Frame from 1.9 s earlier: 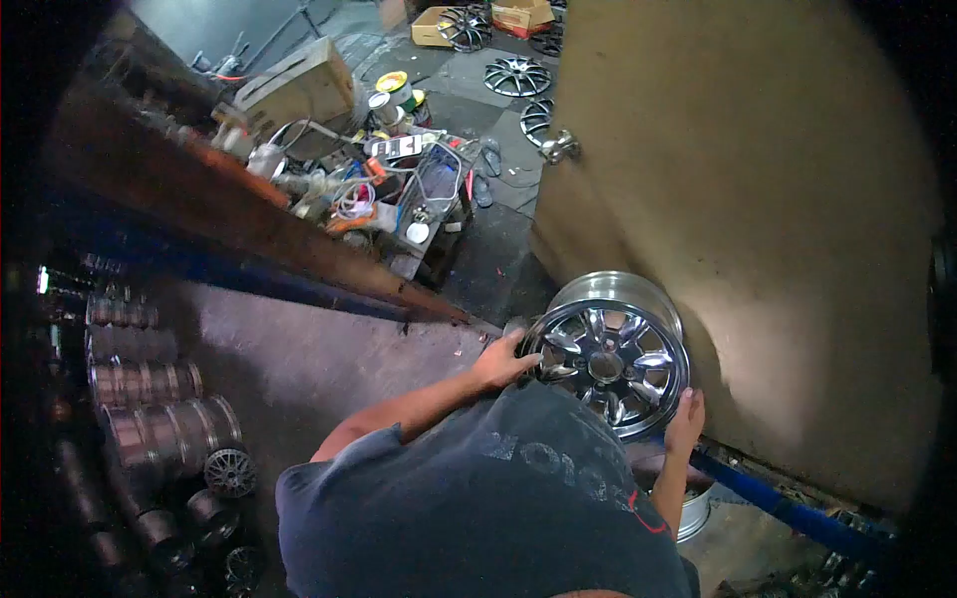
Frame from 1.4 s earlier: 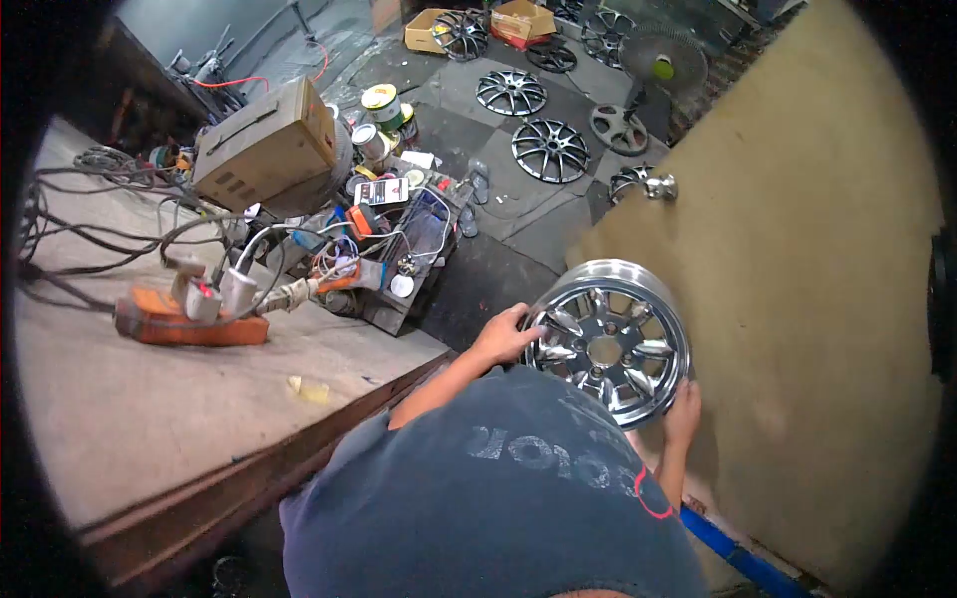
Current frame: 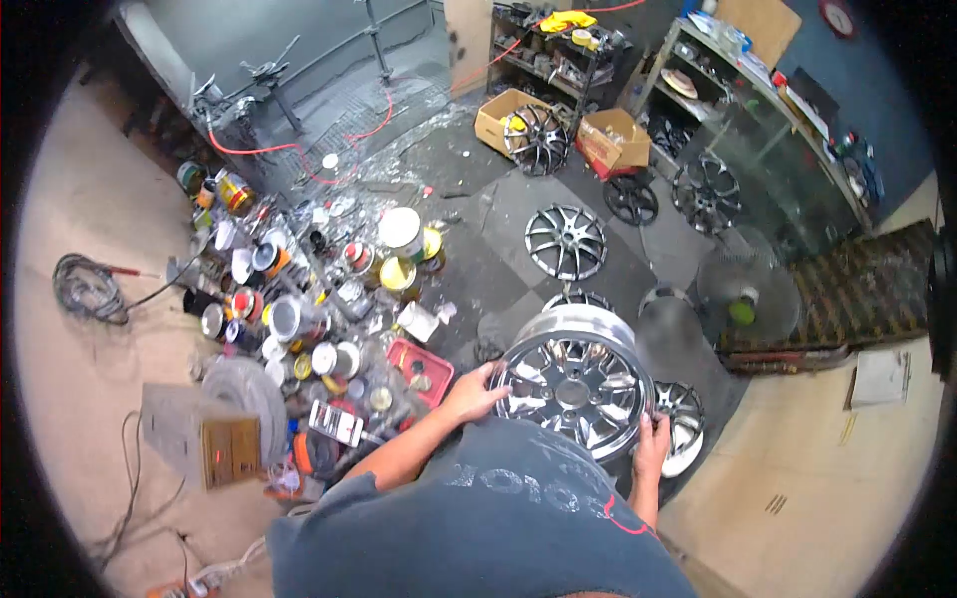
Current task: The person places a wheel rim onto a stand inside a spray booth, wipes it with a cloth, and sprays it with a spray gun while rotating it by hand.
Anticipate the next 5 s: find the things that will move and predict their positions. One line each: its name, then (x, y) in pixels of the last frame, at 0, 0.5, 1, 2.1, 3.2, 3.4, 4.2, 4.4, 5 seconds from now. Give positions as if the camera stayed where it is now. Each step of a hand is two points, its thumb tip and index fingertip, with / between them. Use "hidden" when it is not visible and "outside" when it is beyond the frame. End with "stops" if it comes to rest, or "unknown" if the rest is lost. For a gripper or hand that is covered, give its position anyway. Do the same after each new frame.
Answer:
chrome eight-spoke wheel rim: (573, 389) (516, 197) (469, 94) (396, 15) outside outside outside stops
left hand: (509, 389)/(500, 374) (458, 217)/(445, 217) (430, 114)/(418, 120) (371, 25)/(365, 29) outside outside (334, 11)/(339, 18) (352, 30)/(351, 38) (391, 32)/(396, 34)
right hand: (644, 416)/(647, 417) (593, 195)/(604, 208) (519, 78)/(532, 83) (426, 5)/(433, 5) outside outside outside (400, 29)/(401, 35) (492, 31)/(496, 39)

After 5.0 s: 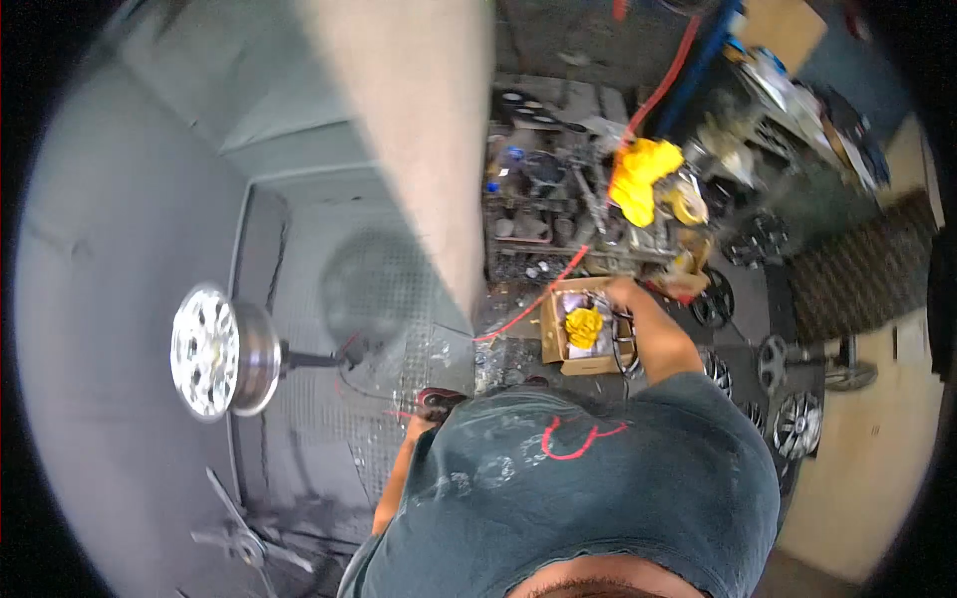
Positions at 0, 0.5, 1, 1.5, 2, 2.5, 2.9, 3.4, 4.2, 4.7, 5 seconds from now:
chrome eight-spoke wheel rim: (221, 353) (221, 353) (221, 353) (221, 353) (221, 353) (221, 353) (219, 353) (231, 355) (233, 356) (234, 356) (246, 360)
yellow wiping cloth: (641, 176) (638, 176) (635, 191) (408, 502) (320, 546) (250, 507) (199, 439) (181, 405) (188, 416) (175, 381) (167, 311)
left hand: (441, 424)/(443, 412) (441, 472)/(439, 466) (449, 495)/(442, 491) (404, 508)/(388, 479) (332, 547)/(319, 532) (243, 515)/(239, 512) (192, 449)/(187, 447) (175, 382)/(171, 370) (203, 418)/(201, 414) (180, 384)/(180, 375) (192, 304)/(198, 289)
right hand: (597, 288)/(606, 293) (633, 195)/(632, 178) (688, 193)/(694, 176) (439, 479)/(431, 478) (345, 481)/(328, 461) (258, 348)/(257, 348) (267, 319)/(270, 327) (273, 323)/(272, 331) unknown

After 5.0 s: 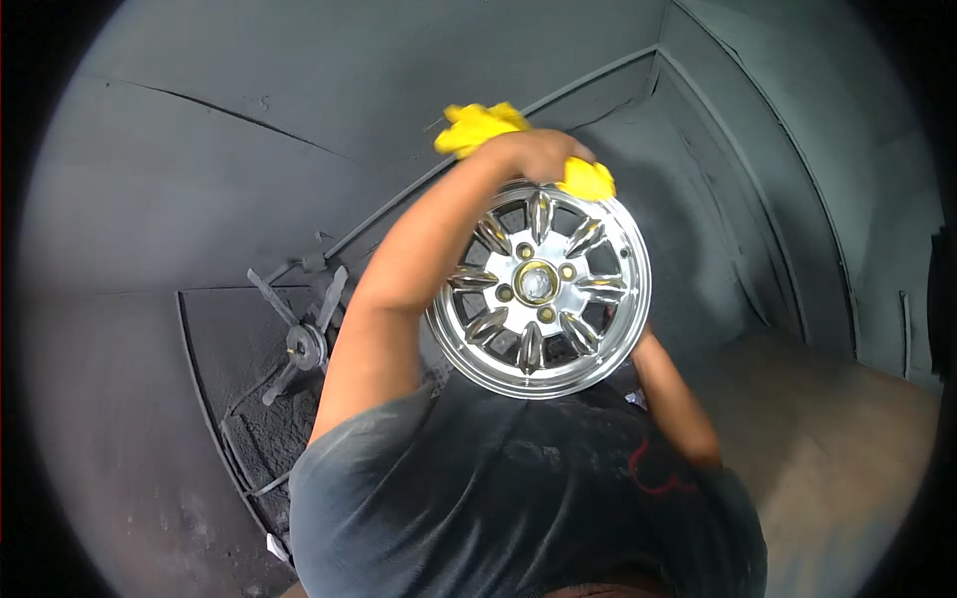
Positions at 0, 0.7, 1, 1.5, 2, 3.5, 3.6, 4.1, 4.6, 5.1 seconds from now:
chrome eight-spoke wheel rim: (537, 284) (543, 296) (545, 295) (550, 290) (555, 310) (554, 320) stops
yellow wiping cloth: (508, 138) (409, 287) (455, 386) (489, 173) (464, 240) (712, 484) (696, 474) (517, 412) (520, 485) (573, 473)
left hand: (563, 183)/(584, 167) (424, 309)/(429, 296) (443, 363)/(446, 343) (526, 186)/(544, 162) (460, 273)/(454, 252) (563, 510)/(589, 467) (551, 506)/(573, 469) (472, 518)/(492, 502) (446, 511)/(464, 499) (494, 509)/(520, 497)
right hand: (619, 288)/(605, 286) (645, 328)/(624, 333) (625, 335)/(614, 328) (637, 290)/(628, 290) (640, 278)/(631, 274) (855, 484)/(865, 394) (849, 435)/(839, 372) (493, 288)/(510, 254) (536, 457)/(541, 437) (619, 428)/(600, 399)

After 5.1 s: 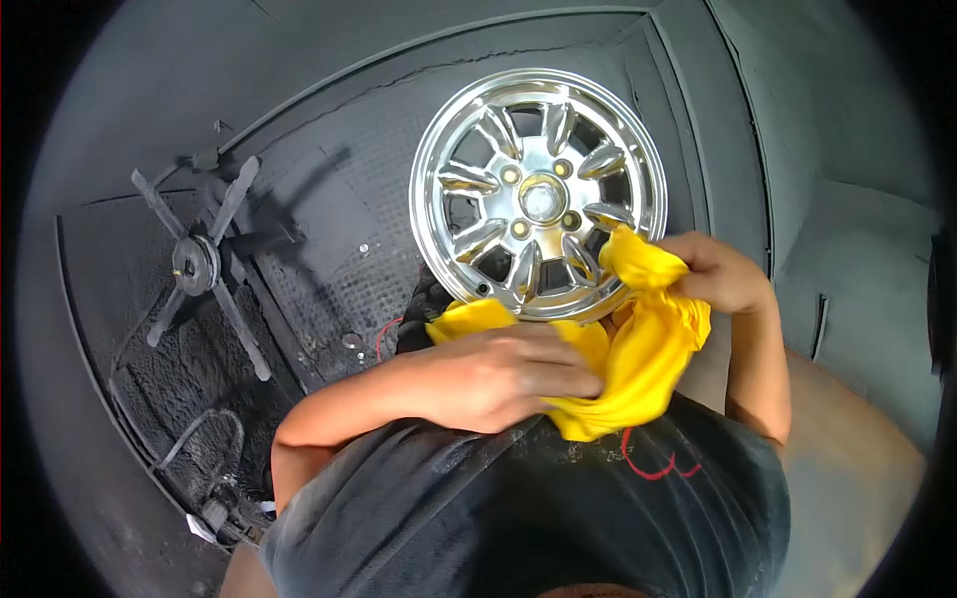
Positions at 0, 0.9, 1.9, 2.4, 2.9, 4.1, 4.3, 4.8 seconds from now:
chrome eight-spoke wheel rim: (541, 197) (540, 197) (544, 192) (546, 192) (545, 194) (542, 186) (538, 175) (547, 152)
yellow wiping cloth: (636, 344) (660, 198) (607, 310) (652, 260) (644, 272) (628, 266) (619, 263) (618, 224)
left hand: (547, 408)/(595, 379) (443, 120)/(455, 128) (444, 134)/(455, 141) (442, 140)/(453, 147) (455, 131)/(466, 137) (475, 299)/(480, 286) (461, 218)/(461, 207) (459, 74)/(463, 74)
right hand: (666, 294)/(630, 269) (645, 161)/(624, 141) (632, 309)/(635, 293) (698, 251)/(707, 228) (674, 255)/(663, 238) (646, 264)/(651, 238) (643, 280)/(647, 263) (622, 185)/(621, 169)

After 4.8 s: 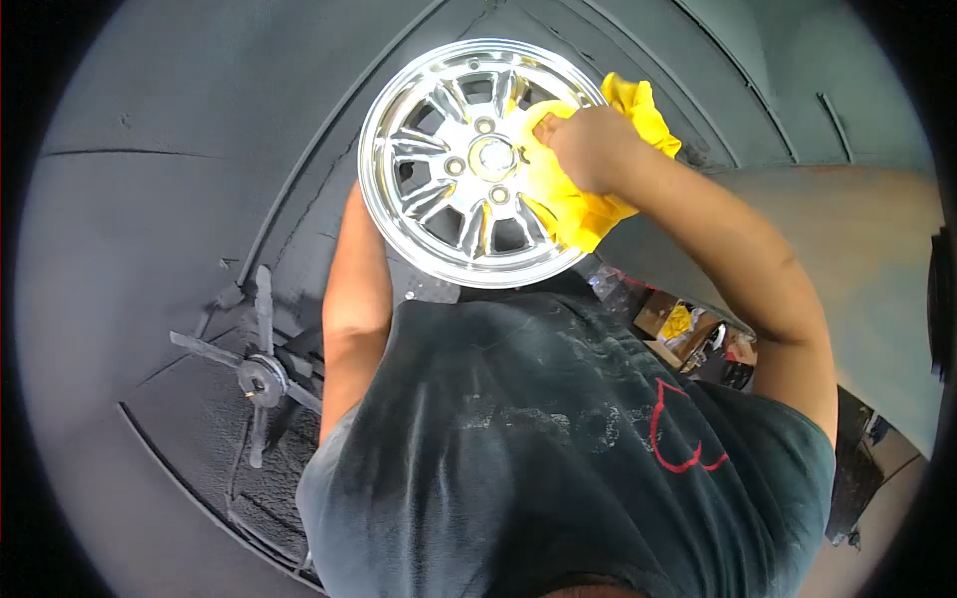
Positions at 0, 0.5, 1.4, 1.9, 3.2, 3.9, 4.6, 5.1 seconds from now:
chrome eight-spoke wheel rim: (490, 160) (531, 68) outside outside (787, 229) outside (506, 6) (502, 23)
yellow wiping cloth: (583, 187) (621, 120) (569, 87) (591, 86) (609, 74) (626, 63) (596, 139) (628, 263)
left hand: (382, 139)/(386, 135) (474, 218)/(485, 209) outside (651, 42)/(647, 51) (731, 254)/(721, 249) (429, 182)/(425, 185) (443, 171)/(460, 180) (592, 217)/(583, 212)
right hand: (564, 151)/(556, 136) (596, 156)/(589, 149) (573, 59)/(560, 57) (582, 61)/(572, 56) (604, 78)/(602, 65) (634, 61)/(623, 35) (635, 150)/(622, 102) (661, 278)/(642, 266)

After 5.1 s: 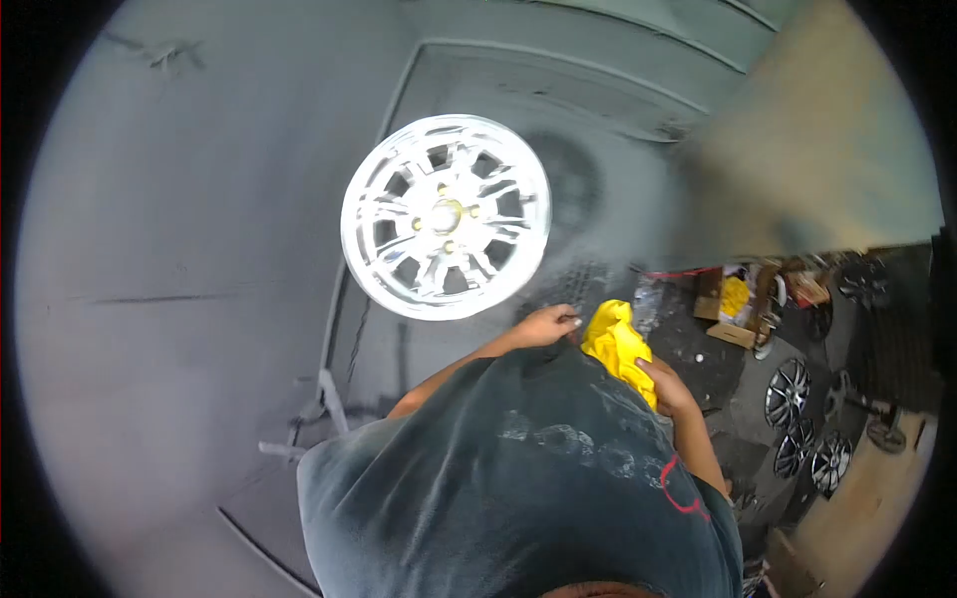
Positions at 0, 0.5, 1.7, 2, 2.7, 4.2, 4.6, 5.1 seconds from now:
yellow wiping cloth: (618, 348) (732, 398) (862, 229) (862, 245) hidden hidden hidden hidden
metal spray gun with paint cup: outside outside outside outside outside (534, 594) (614, 591) (630, 578)
red air hose: outside outside outside outside outside (656, 544) (658, 563) (670, 559)
left hand: (578, 323)/(575, 317) (739, 409)/(745, 379) (884, 245)/(892, 224) (784, 376)/(780, 376) (782, 411)/(782, 409) outside (694, 595)/(685, 594) (712, 572)/(710, 570)
right hand: (636, 358)/(625, 349) (767, 408)/(753, 391) (763, 474)/(756, 478) (737, 474)/(724, 478) outside outside outside (648, 592)/(644, 590)

